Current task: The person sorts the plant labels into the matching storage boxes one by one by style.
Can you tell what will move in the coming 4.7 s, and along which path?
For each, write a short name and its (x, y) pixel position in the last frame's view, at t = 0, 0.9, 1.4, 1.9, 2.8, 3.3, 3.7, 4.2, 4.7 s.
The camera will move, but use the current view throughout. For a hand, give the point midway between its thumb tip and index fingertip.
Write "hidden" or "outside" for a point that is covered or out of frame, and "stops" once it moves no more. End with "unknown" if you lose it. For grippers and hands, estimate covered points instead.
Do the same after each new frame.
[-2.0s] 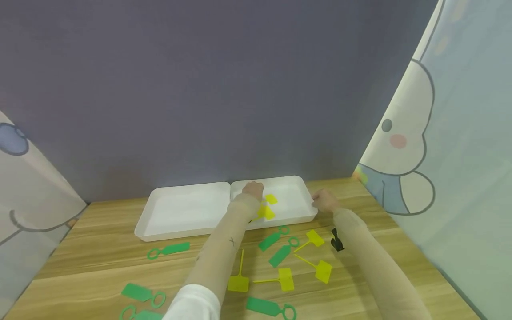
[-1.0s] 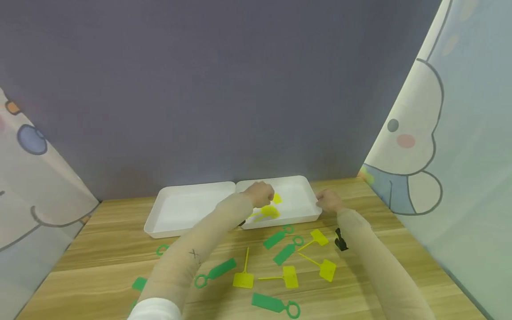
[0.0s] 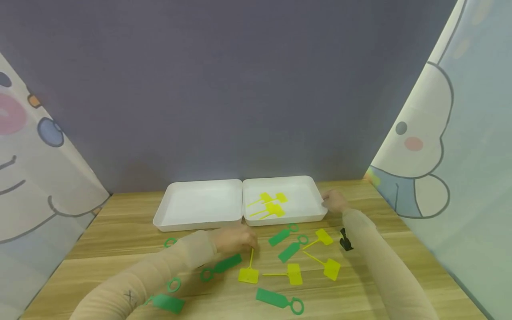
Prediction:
yellow T-shaped plant label: (249, 276) (252, 274) (252, 273) (254, 270) (257, 263) (271, 237) (277, 210) (289, 200) (293, 203)
left hand: (253, 255) (252, 266) (251, 265) unknown

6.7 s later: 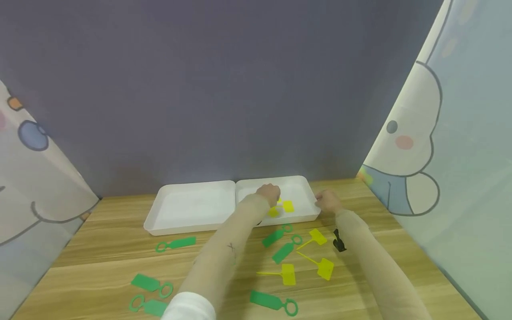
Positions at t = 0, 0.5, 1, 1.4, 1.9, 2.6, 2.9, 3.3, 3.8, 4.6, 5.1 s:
yellow T-shaped plant label: (288, 275) (288, 275) (288, 275) (288, 275) (288, 275) (288, 278) (287, 280) (288, 281) (288, 281) (285, 269) (283, 229)

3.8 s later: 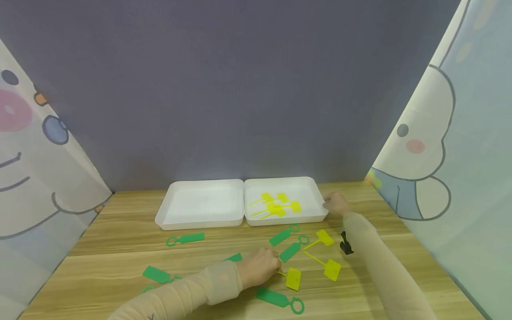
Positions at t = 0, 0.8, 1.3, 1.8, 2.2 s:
yellow T-shaped plant label: (294, 279) (291, 267) (290, 228) (275, 206) (279, 195)
left hand: (278, 278) (275, 268) (267, 230) (262, 200) (265, 195)

